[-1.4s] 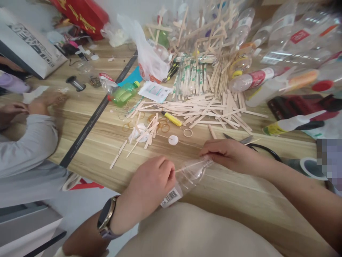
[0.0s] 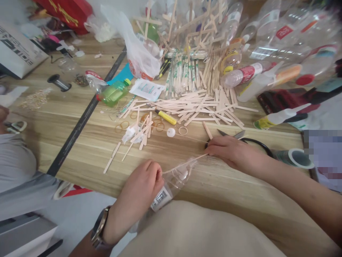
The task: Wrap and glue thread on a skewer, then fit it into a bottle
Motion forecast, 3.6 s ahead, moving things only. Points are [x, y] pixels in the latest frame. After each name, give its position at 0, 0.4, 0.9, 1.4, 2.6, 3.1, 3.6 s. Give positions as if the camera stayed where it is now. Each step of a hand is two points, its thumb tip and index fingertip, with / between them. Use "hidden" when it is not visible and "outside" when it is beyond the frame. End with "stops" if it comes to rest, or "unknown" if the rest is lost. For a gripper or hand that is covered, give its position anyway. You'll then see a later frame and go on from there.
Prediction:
clear plastic bottle with red and white label: [165, 193] [164, 193] [163, 193] [163, 193] [153, 187] [153, 187] [152, 194]
bare bamboo skewer: [190, 161] [200, 157] [229, 142] hidden [250, 126] stops
right hand: [213, 151]/[204, 156] [226, 149]/[206, 154] [252, 134]/[236, 138] unknown

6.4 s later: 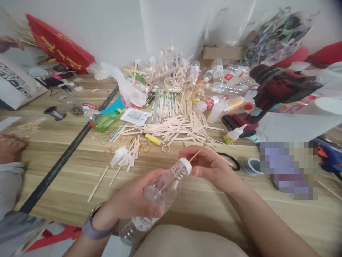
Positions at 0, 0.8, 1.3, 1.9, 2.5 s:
clear plastic bottle with red and white label: hidden [174, 164] [174, 160] [166, 147] [178, 163]
white bottle cap: [185, 166] [179, 119] [178, 116] [166, 108] [175, 119]
bamboo skewer axle: [192, 158] [178, 130] [177, 125] [166, 118] [176, 127]
thin thread: hidden [182, 170] [179, 183] [174, 191] [191, 199]
right hand: [192, 174]/[181, 154] [178, 170]/[180, 167] [178, 194]/[181, 203] [180, 231]/[182, 234] [188, 164]/[188, 169]

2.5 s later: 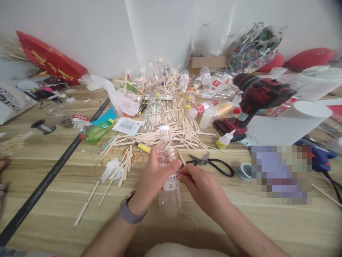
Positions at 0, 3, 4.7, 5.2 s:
clear plastic bottle with red and white label: [169, 175] [176, 178] [178, 195] [178, 196]
white bottle cap: [164, 129] [200, 139] [208, 147] [208, 149]
bamboo skewer axle: [165, 138] [197, 144] [174, 203] [170, 208]
flat wooden craft stick: hidden [213, 125] [216, 133] [213, 133]
left hand: [179, 159]/[164, 144] [190, 159]/[193, 161] [207, 179]/[202, 171] [204, 182]/[202, 174]
right hand: [180, 174]/[180, 180] [201, 125]/[205, 129] [203, 137]/[194, 137] [207, 138]/[195, 138]

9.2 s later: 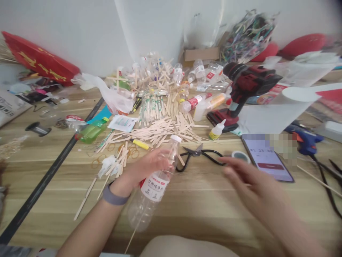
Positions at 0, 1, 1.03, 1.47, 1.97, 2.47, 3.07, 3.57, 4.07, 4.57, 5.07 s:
clear plastic bottle with red and white label: [154, 186] [153, 182] [151, 176] [137, 160] [137, 156] [129, 151] stops
white bottle cap: [176, 138] [175, 133] [169, 130] [152, 128] [152, 126] [137, 123] stops
bamboo skewer axle: [148, 201] [150, 196] [148, 190] [132, 173] [132, 169] [129, 169] [127, 170] stops
thin thread: [200, 161] [178, 156] [177, 154] hidden hidden hidden [191, 177] [166, 162] [159, 170] [170, 178] [193, 171]
left hand: [172, 161]/[173, 155] [172, 159]/[169, 150] [168, 153]/[165, 146] [153, 142]/[144, 140] [153, 138]/[146, 136] [164, 147]/[162, 136] [176, 173]/[176, 181] [158, 163]/[160, 167] [180, 179]/[184, 179] [165, 170]/[166, 176] [173, 172]/[174, 179]
right hand: [210, 171]/[206, 164] [195, 149]/[184, 150] [198, 150]/[186, 149] unknown

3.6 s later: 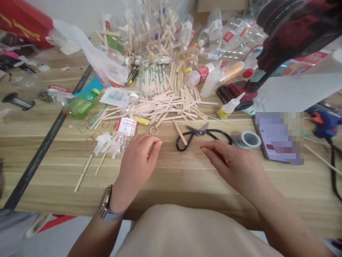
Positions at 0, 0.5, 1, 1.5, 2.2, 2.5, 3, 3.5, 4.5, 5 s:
thin thread: [168, 141] [160, 149] [172, 158] [198, 152] [164, 140] [212, 153] [189, 160] [180, 151] [185, 151] [188, 158]
short pale stick piece: hidden hidden hidden hidden hidden hidden hidden hidden [180, 147] [185, 152]
left hand: [159, 142]/[161, 146] [183, 160]/[188, 159] [167, 149]/[167, 156] [176, 152]/[176, 159] [186, 154]/[188, 157] [185, 154]/[188, 158] [184, 162]/[186, 167] [177, 149]/[178, 156] [182, 151]/[182, 157] [184, 158]/[185, 161]
right hand: [204, 149]/[201, 152] [190, 160]/[185, 162] [179, 182]/[181, 189] [221, 151]/[227, 160] [195, 154]/[192, 162] [238, 158]/[232, 157] [180, 137]/[179, 143] [182, 127]/[181, 129] [191, 151]/[186, 150] [195, 161]/[193, 164]

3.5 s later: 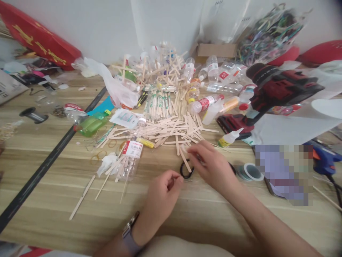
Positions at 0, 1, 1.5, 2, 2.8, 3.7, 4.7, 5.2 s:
thin thread: [185, 180] [190, 181] [193, 188] [190, 190] [202, 204] [206, 207] hidden hidden
short pale stick piece: hidden [185, 176] [190, 182] [193, 184] [204, 200] [203, 204] hidden hidden
left hand: [182, 178]/[183, 185] [188, 181]/[186, 186] [189, 188]/[189, 191] [185, 193]/[187, 187] [197, 207]/[201, 213] [205, 208]/[202, 211] [199, 209]/[201, 222] [192, 212]/[193, 224]
right hand: [187, 155]/[185, 157] [196, 182]/[191, 180] [200, 193]/[199, 197] [203, 196]/[200, 200] [217, 222]/[210, 224] [211, 201]/[205, 203] [213, 212]/[202, 217] [214, 219]/[197, 220]

